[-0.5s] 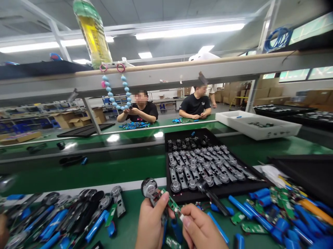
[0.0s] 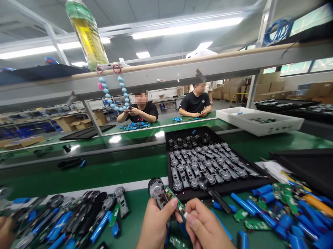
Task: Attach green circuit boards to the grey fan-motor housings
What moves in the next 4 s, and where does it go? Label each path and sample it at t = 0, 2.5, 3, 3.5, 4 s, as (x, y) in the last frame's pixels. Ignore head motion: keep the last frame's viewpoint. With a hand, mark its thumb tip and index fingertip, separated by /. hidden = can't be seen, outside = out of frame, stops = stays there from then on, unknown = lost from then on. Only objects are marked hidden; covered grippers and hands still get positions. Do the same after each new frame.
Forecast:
grey fan-motor housing: (158, 192) (191, 191) (193, 192) (200, 200) (199, 191)
green circuit board: (177, 203) (207, 207) (206, 204) (209, 206) (213, 208)
white charging cable: (186, 216) (122, 210) stops
left hand: (178, 196)/(175, 206) (200, 208)/(194, 204) (204, 205)/(201, 205) (211, 219)/(204, 208) (205, 209)/(205, 193)
right hand: (187, 213)/(186, 221) (207, 207)/(220, 222) (205, 205)/(214, 222) unknown

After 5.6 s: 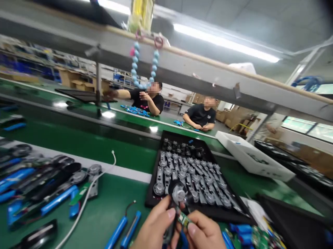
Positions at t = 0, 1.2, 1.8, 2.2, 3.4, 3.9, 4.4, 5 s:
grey fan-motor housing: (177, 197) (178, 198) (176, 199) (175, 199) (174, 199) (172, 198) (131, 155) (170, 194)
green circuit board: (184, 221) (187, 219) (186, 219) (186, 220) (184, 221) (184, 219) (198, 199) (209, 199)
blue cylindrical battery: (184, 239) (189, 248) (187, 247) hidden hidden hidden hidden hidden
left hand: (173, 202)/(177, 202) (178, 203)/(182, 209) (180, 203)/(180, 219) (179, 206)/(180, 220) (180, 206)/(177, 221) (182, 204)/(177, 220) (144, 162)/(137, 170) (177, 206)/(175, 202)
right hand: (187, 216)/(181, 230) (188, 218)/(179, 234) (188, 219)/(183, 236) (185, 221)/(181, 236) (185, 226)/(179, 237) (184, 221)/(179, 237) (202, 204)/(187, 211) (205, 206)/(199, 209)

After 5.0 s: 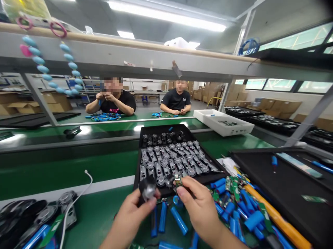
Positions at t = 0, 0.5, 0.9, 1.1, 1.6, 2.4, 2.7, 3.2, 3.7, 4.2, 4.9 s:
grey fan-motor housing: (149, 191) (110, 184) (103, 185) (112, 183) (140, 196) (147, 199) (144, 197) (144, 196) (147, 195) (150, 196) (149, 197)
green circuit board: (178, 182) (164, 198) (125, 223) (125, 223) hidden hidden hidden hidden hidden hidden hidden
green circuit board: (136, 246) (136, 246) (136, 246) (143, 236) (162, 203) (166, 217) (171, 212) (166, 207) (168, 206) (170, 209) (167, 205)
blue cylindrical battery: hidden (163, 221) (123, 240) (123, 240) hidden hidden hidden hidden hidden hidden hidden
blue cylindrical battery: (169, 246) (169, 246) outside outside outside (177, 248) (180, 244) (175, 243) (175, 240) (175, 237) (173, 241)
left hand: (155, 199)/(156, 195) (131, 180)/(126, 186) (122, 184)/(118, 187) (127, 187)/(124, 188) (150, 204)/(147, 208) (159, 204)/(157, 216) (159, 199)/(155, 218) (159, 197)/(154, 220) (159, 196)/(155, 218) (163, 201)/(157, 220) (161, 193)/(160, 214)
right hand: (178, 189)/(174, 193) (163, 205)/(167, 211) (138, 233)/(135, 225) outside (164, 198)/(165, 207) (167, 212)/(162, 215) (169, 212)/(166, 222) (171, 211)/(166, 220) (173, 206)/(168, 213) (173, 208)/(169, 215) (168, 211)/(166, 225)

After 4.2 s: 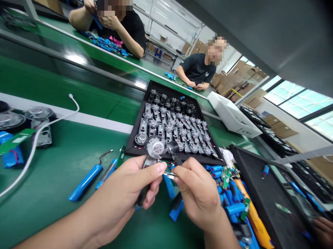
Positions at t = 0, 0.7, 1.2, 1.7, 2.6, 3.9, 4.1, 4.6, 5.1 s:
green circuit board: (170, 175) (167, 170) (169, 174) (169, 172) (167, 172) (166, 167) (166, 166) (167, 165) (163, 171)
blue cylindrical battery: (176, 210) (172, 214) (173, 211) (165, 208) hidden (161, 198) (161, 198) (161, 200) (152, 191)
left hand: (171, 166)/(155, 182) (168, 156)/(157, 175) (165, 167)/(163, 172) (165, 168)/(166, 168) (163, 166)/(164, 169) (158, 159)/(159, 164) (159, 158)/(160, 163) (158, 158)/(159, 161) (162, 158)/(168, 150)
right hand: (176, 176)/(167, 180) (168, 177)/(161, 189) (172, 173)/(162, 187) (171, 174)/(161, 185) (169, 174)/(158, 183) (168, 169)/(156, 174) (167, 168)/(156, 174) (168, 168)/(156, 170) unknown

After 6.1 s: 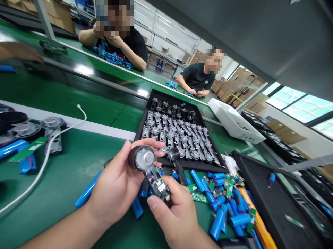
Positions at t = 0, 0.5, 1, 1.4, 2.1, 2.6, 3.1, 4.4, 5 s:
grey fan-motor housing: (148, 168) (143, 172) (143, 172) (143, 172) (144, 173) (144, 173) (144, 175) (147, 179) (142, 169)
green circuit board: (160, 185) (158, 187) (158, 183) (158, 181) (158, 181) (159, 181) (168, 177) (169, 174) (162, 168)
blue cylindrical battery: (144, 188) hidden hidden hidden hidden hidden (156, 186) (158, 185) (154, 185)
left hand: (131, 139)/(155, 144) (129, 140)/(149, 146) (131, 141)/(151, 147) (133, 141)/(151, 148) (135, 141)/(152, 149) (134, 142)/(152, 149) (140, 141)/(154, 149) (145, 145)/(154, 154) (133, 138)/(149, 145)
right hand: (150, 198)/(149, 193) (152, 196)/(151, 181) (158, 187)/(154, 204) (160, 182)/(155, 206) (161, 182)/(156, 206) (163, 182)/(156, 194) (190, 165)/(172, 170) (177, 174)/(173, 164) (169, 175)/(166, 159)

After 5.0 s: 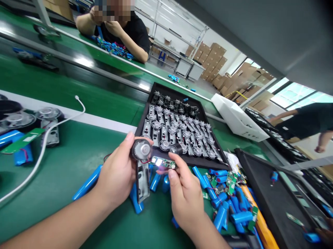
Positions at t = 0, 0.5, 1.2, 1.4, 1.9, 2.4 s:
grey fan-motor housing: (142, 164) (143, 164) (142, 172) (141, 169) (137, 162) (104, 137)
green circuit board: (163, 163) (164, 163) (166, 169) (161, 172) (154, 175) (163, 171)
left hand: (133, 132)/(150, 140) (134, 134)/(150, 141) (143, 138)/(155, 148) (140, 139)/(151, 146) (129, 131)/(147, 138) (80, 106)/(101, 110)
right hand: (171, 171)/(168, 154) (173, 171)/(167, 155) (175, 169)/(168, 161) (171, 167)/(165, 169) (155, 179)/(158, 199) (166, 171)/(164, 193)

